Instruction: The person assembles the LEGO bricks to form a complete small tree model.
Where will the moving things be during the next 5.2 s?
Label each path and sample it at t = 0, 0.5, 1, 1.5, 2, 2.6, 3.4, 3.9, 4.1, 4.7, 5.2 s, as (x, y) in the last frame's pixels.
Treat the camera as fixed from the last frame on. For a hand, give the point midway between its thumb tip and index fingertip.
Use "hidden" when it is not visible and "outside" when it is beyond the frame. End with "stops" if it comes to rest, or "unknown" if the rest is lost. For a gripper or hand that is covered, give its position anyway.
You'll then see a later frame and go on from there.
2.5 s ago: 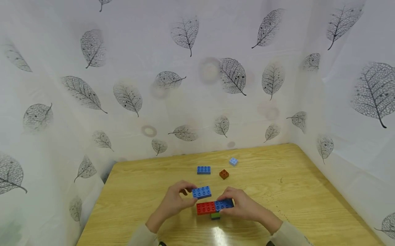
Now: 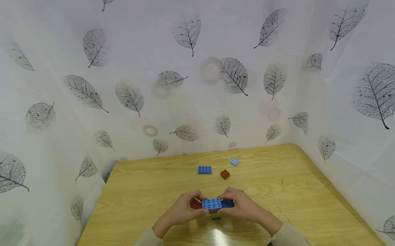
brown 2x2 LEGO brick: (225, 174) (225, 174) (225, 174) (225, 174) (225, 174) (225, 174) (225, 174) (225, 173) (226, 174) (226, 179) (227, 187)
right hand: (217, 206) (216, 205) (217, 205) (216, 205) (222, 183) (225, 175) (226, 174) (227, 174) (227, 174) (227, 181) (228, 189)

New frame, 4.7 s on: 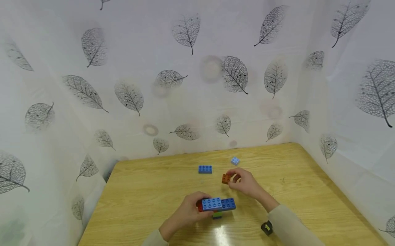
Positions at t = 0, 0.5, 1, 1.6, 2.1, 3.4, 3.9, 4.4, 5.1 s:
brown 2x2 LEGO brick: (226, 179) (227, 187) (227, 195) (226, 201) stops
right hand: (227, 180) (228, 188) (227, 197) (226, 201) (225, 203) (223, 194) (218, 175) (212, 169) (211, 167)

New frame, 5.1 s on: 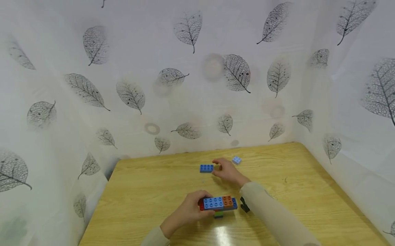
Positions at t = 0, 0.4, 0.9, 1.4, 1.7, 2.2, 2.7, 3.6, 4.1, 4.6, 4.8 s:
blue 2x4 LEGO brick: (207, 169) (207, 168) (208, 168) (209, 166) (213, 167) (215, 172) (218, 182) (219, 200) stops
left hand: (214, 207) (214, 207) (214, 207) (215, 206) (215, 206) (215, 207) (215, 207) (214, 208) (214, 207) (215, 199) (215, 199)
right hand: (212, 167) (212, 168) (212, 169) (213, 167) (217, 168) (220, 174) (223, 183) (224, 200) stops

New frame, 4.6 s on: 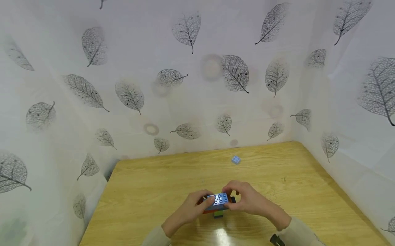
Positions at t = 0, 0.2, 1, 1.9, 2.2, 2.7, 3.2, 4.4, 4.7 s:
blue 2x4 LEGO brick: (212, 207) (213, 207) (212, 208) (208, 205) (208, 205) (208, 205) (208, 205) (207, 198) (207, 198)
pale blue 2x2 LEGO brick: (236, 160) (236, 160) (236, 160) (236, 160) (236, 160) (236, 160) (236, 160) (228, 161) (225, 167)
right hand: (223, 201) (223, 201) (223, 201) (228, 177) (234, 168) (237, 161) (237, 161) (230, 163) (228, 169)

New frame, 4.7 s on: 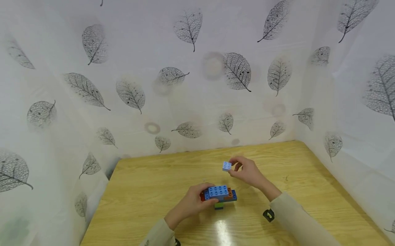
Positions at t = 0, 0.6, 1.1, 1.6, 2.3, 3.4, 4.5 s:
LEGO tree base of red, dark blue and green bricks: (218, 202) (218, 202) (218, 202) (218, 202) (218, 202) (216, 200) (211, 189)
blue 2x4 LEGO brick: (209, 197) (209, 196) (208, 196) (207, 195) (215, 198) (211, 193) (207, 179)
brown 2x2 LEGO brick: (229, 194) (230, 195) hidden hidden hidden (227, 188) (219, 179)
blue 2x4 LEGO brick: (218, 191) (218, 192) (215, 192) (214, 192) (217, 194) (216, 187) (210, 174)
pale blue 2x2 LEGO brick: (226, 166) (222, 180) (219, 187) (218, 188) (217, 188) (215, 181) (210, 170)
left hand: (218, 194) (218, 195) (218, 194) (218, 194) (218, 188) (212, 190) (206, 179)
right hand: (229, 169) (224, 181) (221, 189) (220, 190) (220, 192) (219, 186) (215, 179)

